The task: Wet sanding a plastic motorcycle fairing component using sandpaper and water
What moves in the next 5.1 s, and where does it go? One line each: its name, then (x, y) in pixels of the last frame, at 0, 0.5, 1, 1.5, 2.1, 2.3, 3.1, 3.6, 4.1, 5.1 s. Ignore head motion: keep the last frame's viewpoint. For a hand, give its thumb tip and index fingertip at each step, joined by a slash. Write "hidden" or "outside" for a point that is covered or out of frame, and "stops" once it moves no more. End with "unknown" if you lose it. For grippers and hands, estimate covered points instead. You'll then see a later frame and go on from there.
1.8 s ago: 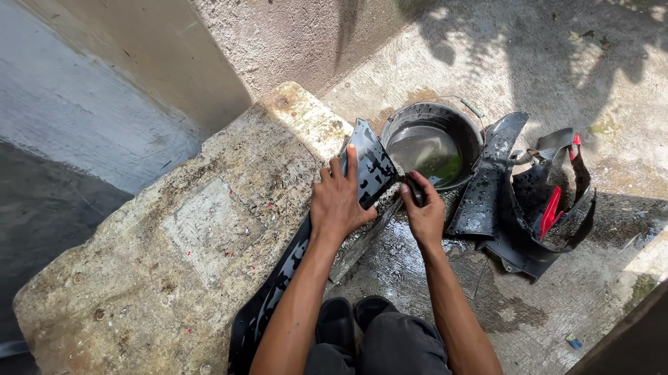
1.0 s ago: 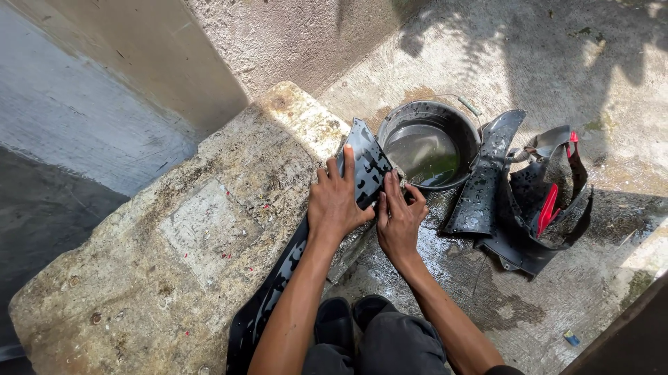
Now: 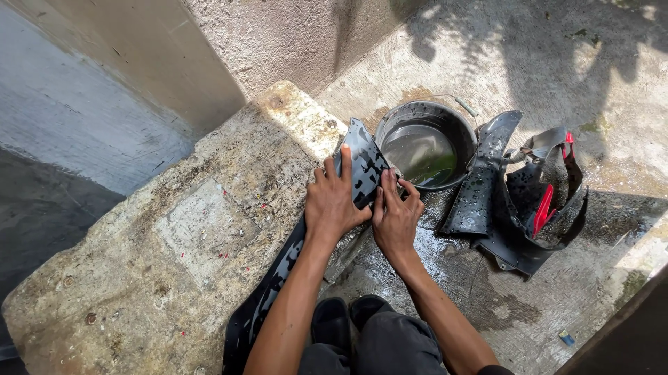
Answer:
long black plastic fairing panel: (294, 246) (296, 243) (296, 245) (296, 245) (295, 246) (295, 244) (292, 243) (287, 242) (319, 243) (329, 237)
left hand: (364, 203)/(341, 146) (365, 203)/(342, 147) (364, 204)/(342, 149) (364, 204)/(341, 147) (362, 204)/(340, 147) (362, 204)/(340, 148) (363, 205)/(340, 148) (357, 209)/(338, 148) (357, 185)/(330, 149) (364, 180)/(330, 152)
right hand: (377, 189)/(382, 169) (375, 195)/(379, 176) (378, 193)/(381, 174) (383, 184)/(386, 165) (375, 195)/(378, 175) (386, 182)/(389, 166) (373, 191)/(379, 169) (411, 145)/(402, 154) (387, 170)/(390, 155) (379, 192)/(388, 172)

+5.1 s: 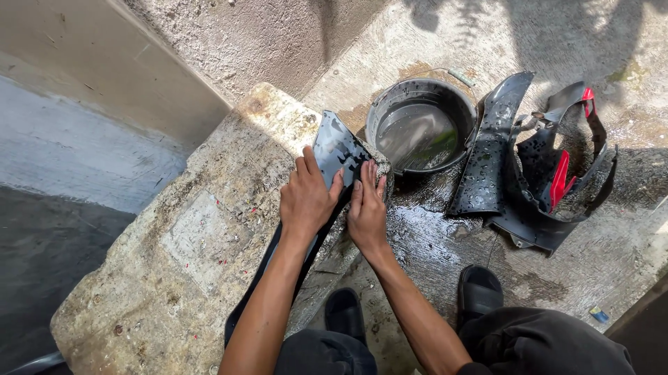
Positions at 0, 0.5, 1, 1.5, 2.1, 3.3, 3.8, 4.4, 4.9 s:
small dark piece of sandpaper: hidden (398, 183) (397, 177) (372, 158) (369, 159) (376, 154) (373, 147) hidden hidden
left hand: (343, 173)/(306, 149) (341, 195)/(306, 131) (345, 190)/(311, 135) (336, 172)/(312, 142) (338, 170)/(314, 136) stops
right hand: (362, 183)/(369, 161) (405, 180)/(399, 169) (398, 172)/(395, 160) (356, 168)/(368, 148) (352, 170)/(364, 150) (361, 162)/(374, 143) (362, 160)/(371, 141) (350, 188)/(358, 164) (355, 180)/(363, 156)

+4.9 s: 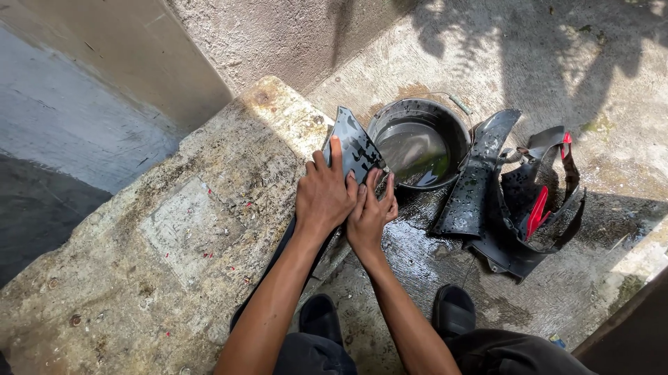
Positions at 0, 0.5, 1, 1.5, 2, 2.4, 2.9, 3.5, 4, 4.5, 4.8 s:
small dark piece of sandpaper: hidden (383, 166) (390, 158) (387, 162) (381, 166) (384, 160) (377, 183) (430, 172) (407, 164) (384, 156) hidden
right hand: (362, 187)/(373, 165) (371, 174)/(383, 156) (376, 165)/(387, 148) (373, 170)/(385, 153) (368, 178)/(379, 159) (370, 171)/(382, 154) (360, 185)/(371, 163) (424, 162)/(430, 152) (356, 187)/(371, 162) (362, 174)/(378, 156) (350, 193)/(366, 169)

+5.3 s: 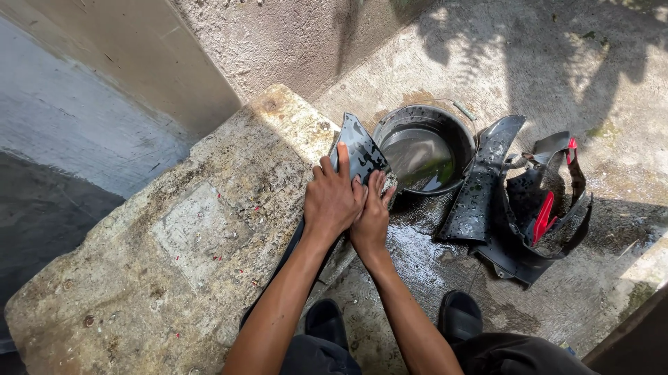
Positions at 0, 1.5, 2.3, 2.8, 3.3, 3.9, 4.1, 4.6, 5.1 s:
long black plastic fairing panel: (333, 245) (334, 243) (333, 245) (332, 246) (334, 242) (300, 265) (301, 271) (311, 254) (307, 245)
small dark piece of sandpaper: hidden (390, 146) (393, 154) (390, 160) (429, 168) (429, 188) (420, 182) (383, 156) (376, 152)
left hand: (359, 180)/(338, 145) (357, 177)/(340, 145) (357, 180)/(339, 144) (356, 180)/(338, 144) (364, 187)/(341, 150) (355, 218)/(314, 144) (363, 224)/(323, 150) (362, 213)/(314, 158) (358, 204)/(310, 152)
right hand: (360, 190)/(374, 170) (384, 169)/(388, 156) (377, 175)/(389, 158) (380, 170)/(391, 155) (444, 157)/(434, 156) (434, 192)/(438, 189) (423, 200)/(429, 196) (390, 158)/(378, 140) (384, 179)/(369, 153)

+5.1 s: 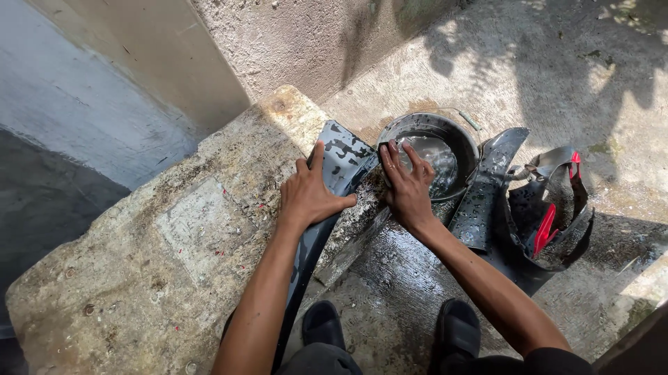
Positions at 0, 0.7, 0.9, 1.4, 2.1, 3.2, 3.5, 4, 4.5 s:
small dark piece of sandpaper: (384, 149) (370, 152) (362, 159) (359, 165) (359, 158) (353, 163) (352, 164) (350, 168) hidden
left hand: (363, 199)/(319, 147) (366, 189)/(319, 136) (365, 189)/(319, 136) (365, 188)/(318, 135) (364, 189)/(318, 137) (341, 206)/(318, 144) stops
right hand: (391, 177)/(377, 150) (374, 179)/(363, 157) (370, 186)/(359, 164) (364, 193)/(356, 167) (372, 189)/(360, 159) (365, 196)/(357, 157) (369, 204)/(352, 163) (368, 211)/(352, 168) (373, 202)/(359, 159)

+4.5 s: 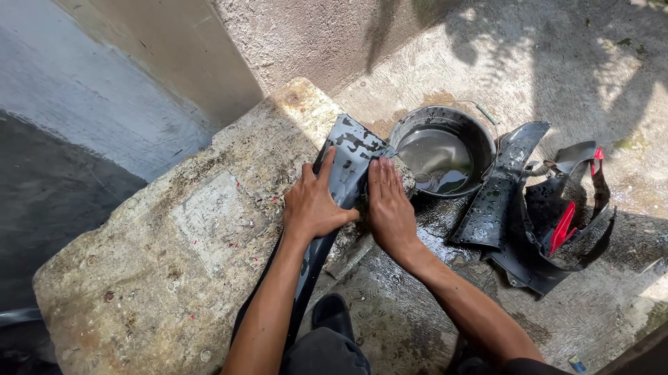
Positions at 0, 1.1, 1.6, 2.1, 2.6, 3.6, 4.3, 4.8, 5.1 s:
small dark piece of sandpaper: hidden hidden (361, 172) (375, 157) (388, 142) hidden (387, 142) stops
right hand: (385, 205)/(372, 162) (385, 201)/(376, 159) (375, 212)/(362, 170) (387, 204)/(374, 159) (398, 188)/(387, 145) (384, 206)/(374, 162) (398, 187)/(386, 143) (396, 191)/(385, 145) (392, 190)/(383, 147)

